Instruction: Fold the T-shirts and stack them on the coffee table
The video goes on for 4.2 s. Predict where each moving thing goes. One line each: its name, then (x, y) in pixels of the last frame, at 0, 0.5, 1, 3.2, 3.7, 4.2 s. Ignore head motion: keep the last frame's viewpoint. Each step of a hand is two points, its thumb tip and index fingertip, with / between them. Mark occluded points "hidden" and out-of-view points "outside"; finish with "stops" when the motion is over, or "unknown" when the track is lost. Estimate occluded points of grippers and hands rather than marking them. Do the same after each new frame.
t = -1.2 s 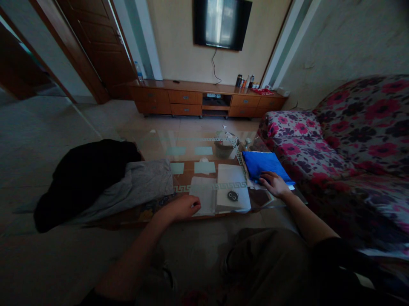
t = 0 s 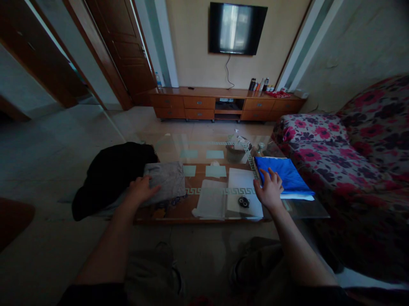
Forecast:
grey T-shirt: (160, 182) (146, 171) (185, 181) (199, 207) (210, 199) (245, 208)
left hand: (161, 187)/(153, 180) (150, 171)/(150, 166) (210, 200)/(217, 194) unknown
right hand: (257, 180)/(261, 169) (250, 180)/(253, 170) (217, 197)/(216, 191) (229, 208)/(236, 192) (250, 183)/(246, 185) (258, 180)/(249, 186)

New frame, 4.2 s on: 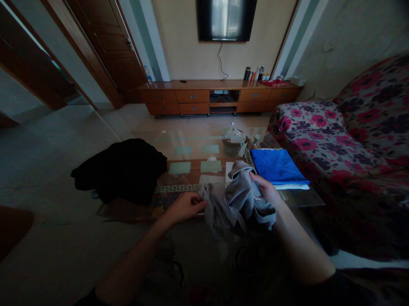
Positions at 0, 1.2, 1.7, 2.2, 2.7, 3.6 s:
grey T-shirt: (235, 202) (196, 207) (196, 208) (205, 209) stops
left hand: (209, 203)/(205, 207) (176, 173)/(185, 179) (173, 174)/(182, 180) (181, 179)/(185, 189) (180, 178)/(185, 185) (179, 177)/(184, 185)

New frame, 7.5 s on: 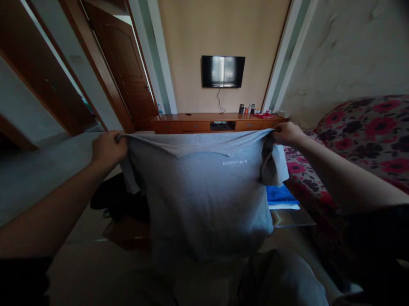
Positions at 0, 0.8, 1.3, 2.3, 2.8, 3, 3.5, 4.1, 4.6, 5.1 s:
grey T-shirt: (204, 196) (209, 203) (208, 203) (204, 198) (203, 202) (202, 202) (209, 198) stops
left hand: (128, 138)/(128, 138) (177, 164)/(171, 165) (190, 170)/(193, 170) (184, 173)/(183, 170) (163, 186)/(153, 187) (164, 186)/(159, 188) (165, 182)/(158, 181) (169, 184)/(173, 178) (172, 185)/(169, 185) (171, 192)/(167, 197)
right hand: (273, 134)/(273, 135) (236, 160)/(242, 162) (223, 167)/(223, 168) (221, 173)/(223, 166) (222, 185)/(223, 179) (211, 188)/(210, 183) (179, 184)/(177, 182) (180, 173)/(180, 169) (179, 186)/(180, 180) (181, 189)/(182, 182)

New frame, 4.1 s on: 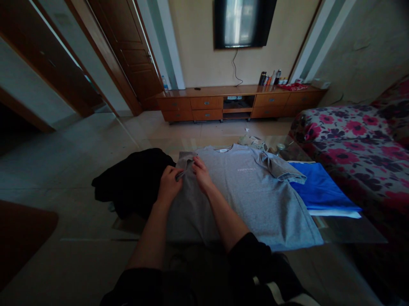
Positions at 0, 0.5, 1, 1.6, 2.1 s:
left hand: (180, 178)/(184, 171) (183, 178)/(180, 177) (182, 186)/(178, 191) (200, 187)/(198, 178) (211, 189)/(213, 182)
right hand: (193, 165)/(192, 158) (192, 180)/(193, 171) (194, 184)/(195, 174) (274, 160)/(286, 161) (294, 174)/(299, 173)

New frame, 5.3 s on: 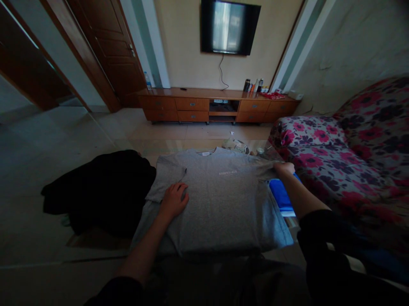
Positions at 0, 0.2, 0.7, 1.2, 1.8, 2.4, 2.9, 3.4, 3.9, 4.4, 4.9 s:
grey T-shirt: hidden (211, 202) (210, 204) (209, 204) (208, 202) (207, 201) (208, 201) (207, 201) (211, 209) (210, 213) (209, 218)
left hand: (187, 194)/(190, 187) (187, 194)/(189, 187) (186, 194)/(189, 188) (186, 194)/(188, 188) (187, 194)/(189, 188) (187, 193)/(189, 187) (187, 193)/(189, 187) (185, 194)/(189, 189) (158, 212)/(161, 205) (137, 264)/(128, 276) unknown

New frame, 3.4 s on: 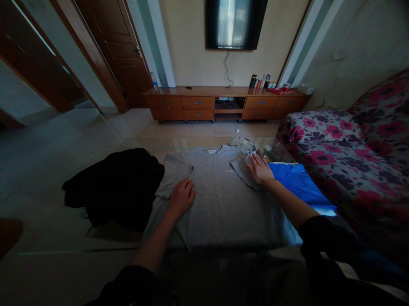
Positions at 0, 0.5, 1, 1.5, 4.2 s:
grey T-shirt: (215, 197) (218, 205) (218, 209) (216, 214) (223, 258)
left hand: (193, 190)/(197, 185) (167, 207)/(170, 200) (149, 254)/(141, 266) unknown
right hand: (250, 166)/(251, 157) (261, 196)/(263, 184) (288, 223)/(292, 226) (295, 255)/(300, 258) unknown

